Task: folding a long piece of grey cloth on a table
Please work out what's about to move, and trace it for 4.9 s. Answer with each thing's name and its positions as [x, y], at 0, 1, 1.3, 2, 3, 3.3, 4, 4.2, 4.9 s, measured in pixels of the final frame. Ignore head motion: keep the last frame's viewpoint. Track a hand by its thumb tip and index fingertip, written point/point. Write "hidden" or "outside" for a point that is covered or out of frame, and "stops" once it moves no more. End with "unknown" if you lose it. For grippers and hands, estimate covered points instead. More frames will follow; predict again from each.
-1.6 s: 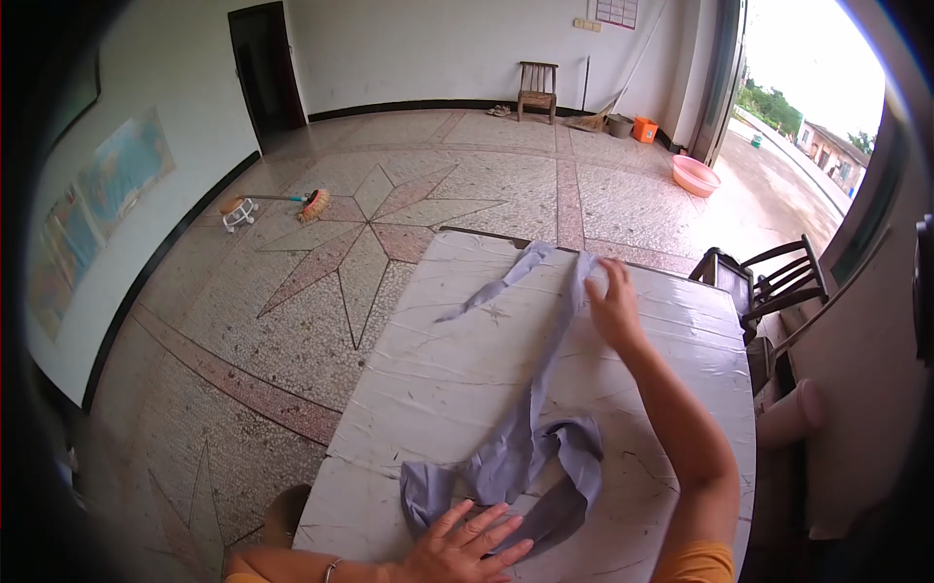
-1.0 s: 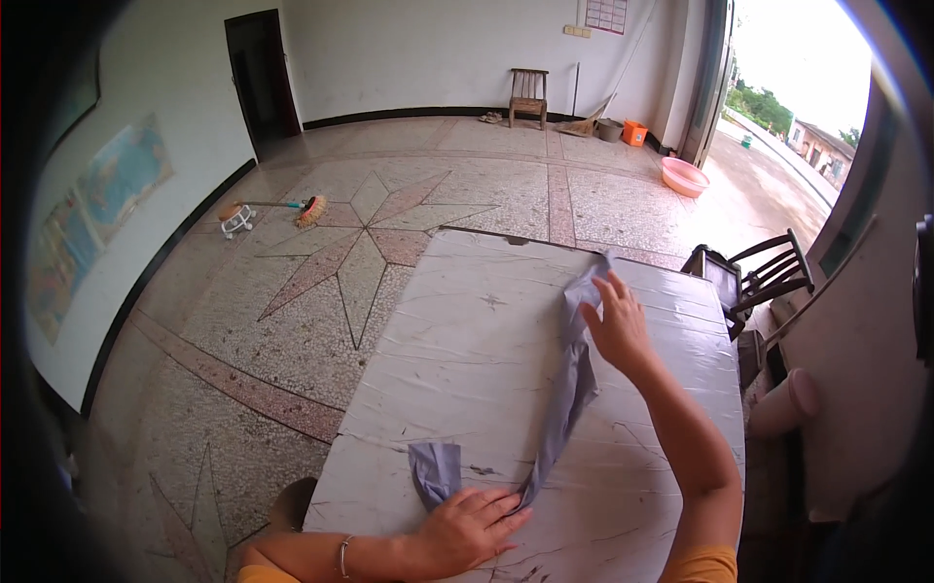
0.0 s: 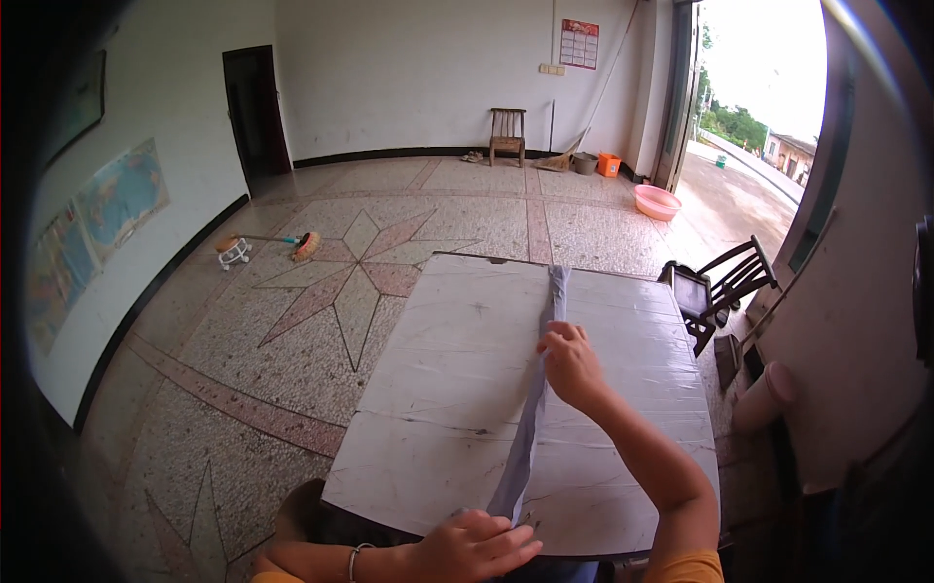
long grey cloth strip: [533, 408] [494, 428] [512, 429] [540, 378] [548, 396] [550, 366] [552, 375] [553, 373] [552, 368]
left hand: [514, 556]/[535, 547] [419, 537]/[417, 523] [465, 564]/[474, 555] [545, 479]/[547, 426] [528, 468]/[542, 443] [538, 426]/[549, 398] [503, 463]/[527, 465] [505, 478]/[524, 474] [519, 468]/[527, 452]
right hand: [551, 356]/[541, 344] [528, 400]/[537, 372] [502, 393]/[520, 364] [534, 315]/[548, 294] [549, 440]/[554, 434] [554, 450]/[557, 431] [554, 493]/[553, 482] [553, 486]/[553, 477] [552, 469]/[548, 455]

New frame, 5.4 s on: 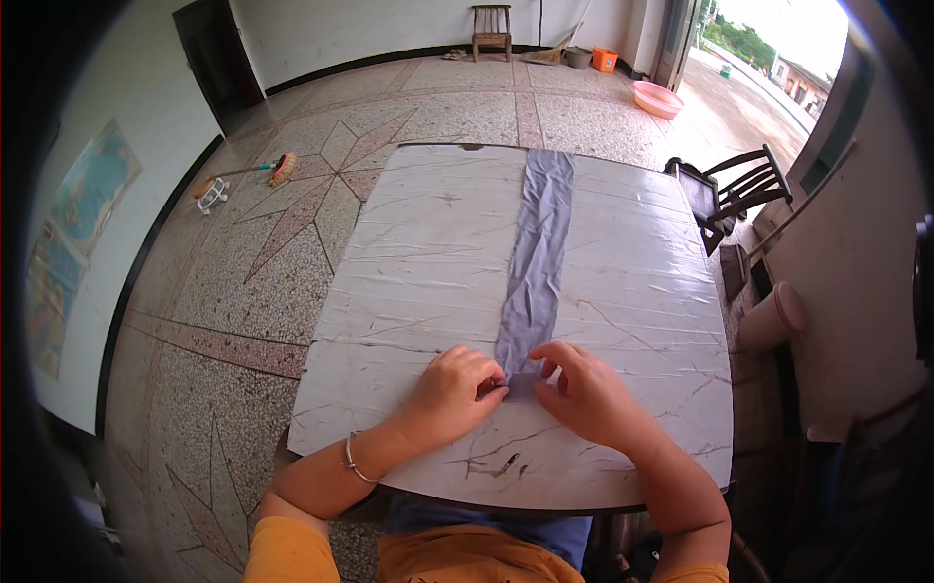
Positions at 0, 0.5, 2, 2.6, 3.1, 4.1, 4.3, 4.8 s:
right hand: [542, 393]/[536, 366] [537, 395]/[525, 349] [546, 399]/[553, 398] [546, 386]/[554, 380] [542, 396]/[551, 390] [538, 394]/[540, 391] stops

